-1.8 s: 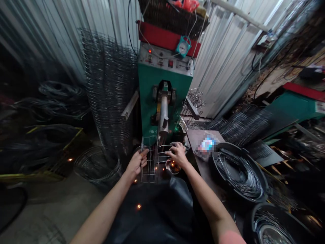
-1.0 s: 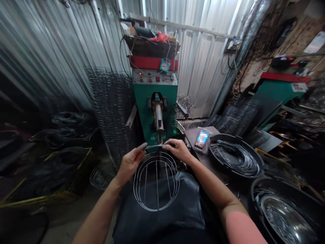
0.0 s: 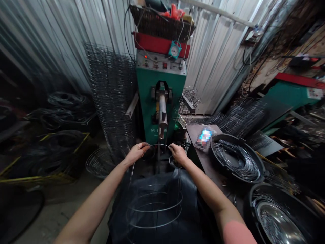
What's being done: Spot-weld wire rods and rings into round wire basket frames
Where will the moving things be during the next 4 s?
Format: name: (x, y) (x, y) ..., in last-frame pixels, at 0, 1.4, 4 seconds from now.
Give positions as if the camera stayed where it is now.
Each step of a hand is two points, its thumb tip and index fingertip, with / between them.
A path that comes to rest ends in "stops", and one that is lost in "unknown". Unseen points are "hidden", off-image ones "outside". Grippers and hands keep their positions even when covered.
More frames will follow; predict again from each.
left hand: (150, 147)/(151, 147) (154, 140)/(157, 140) unknown
right hand: (169, 148)/(168, 149) (168, 141)/(166, 140) unknown

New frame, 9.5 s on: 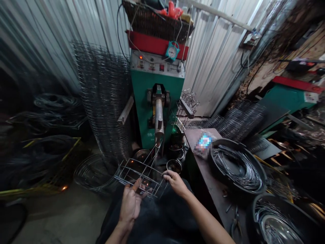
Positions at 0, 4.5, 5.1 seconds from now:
round wire basket frame: (141, 178) (148, 194) (141, 190)
left hand: (143, 179)/(137, 182) (143, 199)/(138, 197) (136, 198)/(132, 194)
right hand: (163, 176)/(162, 179) (198, 194)/(197, 196) (177, 167)/(177, 172)

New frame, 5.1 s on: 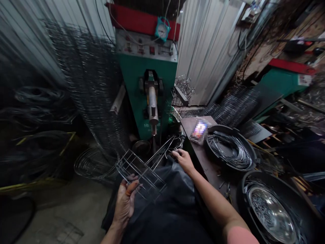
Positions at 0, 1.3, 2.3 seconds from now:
round wire basket frame: (141, 174) (138, 162) (136, 162)
left hand: (136, 181)/(132, 178) (131, 165)/(127, 164) (131, 162)/(127, 165)
right hand: (173, 152)/(174, 157) (158, 135)/(158, 140) (155, 161)/(153, 164)

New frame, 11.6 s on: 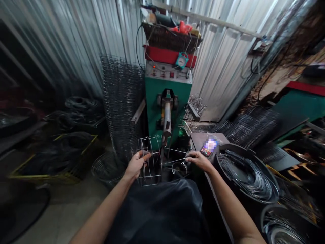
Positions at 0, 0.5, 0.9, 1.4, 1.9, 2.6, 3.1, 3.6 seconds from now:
U-shaped wire rod: (176, 154) (176, 150) (178, 150) (174, 151) (173, 150) (172, 147) stops
left hand: (151, 154)/(149, 154) (154, 155)/(153, 156) (155, 156)/(152, 155) (158, 155)/(155, 155) (158, 151)/(156, 153) (158, 149)/(156, 150) stops
right hand: (185, 159)/(185, 159) (184, 155)/(183, 154) (184, 155)/(183, 154) (182, 152)/(181, 153) (180, 149)/(179, 151) (179, 146)/(178, 148) stops

